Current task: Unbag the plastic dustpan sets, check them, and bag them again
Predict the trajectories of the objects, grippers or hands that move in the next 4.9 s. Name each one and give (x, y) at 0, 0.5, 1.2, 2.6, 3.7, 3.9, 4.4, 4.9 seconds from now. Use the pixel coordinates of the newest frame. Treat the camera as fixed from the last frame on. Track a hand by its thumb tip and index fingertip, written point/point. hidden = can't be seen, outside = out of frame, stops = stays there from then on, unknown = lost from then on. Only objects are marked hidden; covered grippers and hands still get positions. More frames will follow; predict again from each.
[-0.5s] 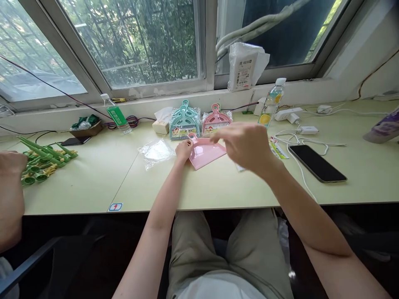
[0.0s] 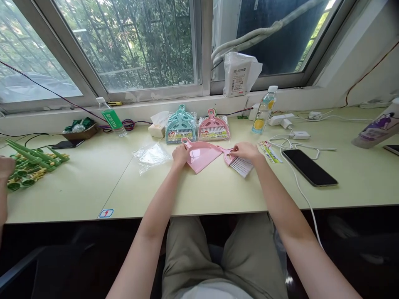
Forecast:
pink plastic dustpan: (203, 155) (204, 157) (229, 165) (230, 168) (225, 160) (225, 160) (214, 148) (214, 148)
small pink brush with white bristles: (238, 163) (238, 161) (226, 167) (228, 169) (222, 161) (223, 161) (212, 149) (212, 149)
colorful paper label card: (270, 152) (270, 152) (270, 152) (270, 152) (270, 152) (270, 152) (273, 156) (258, 149)
left hand: (187, 148)/(188, 151) (188, 148)/(189, 153) (207, 154)/(208, 155) (208, 158)/(213, 157) (208, 145)/(205, 133) (217, 151)/(220, 147) (207, 149)/(204, 145) (208, 153)/(202, 145)
right hand: (230, 155)/(234, 154) (231, 151)/(233, 149) (217, 156)/(220, 156) (217, 158)/(219, 157) (218, 150)/(221, 149) (219, 147)/(221, 147) (249, 145)/(255, 139) (245, 147)/(247, 141)

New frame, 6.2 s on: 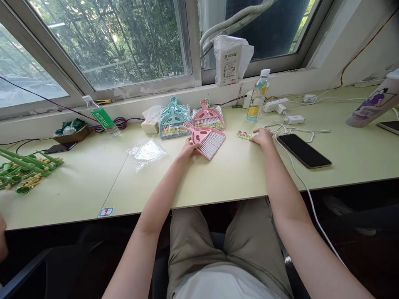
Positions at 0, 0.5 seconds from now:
colorful paper label card: (248, 136) (220, 140)
right hand: (250, 138)/(252, 133) (224, 137)/(219, 127)

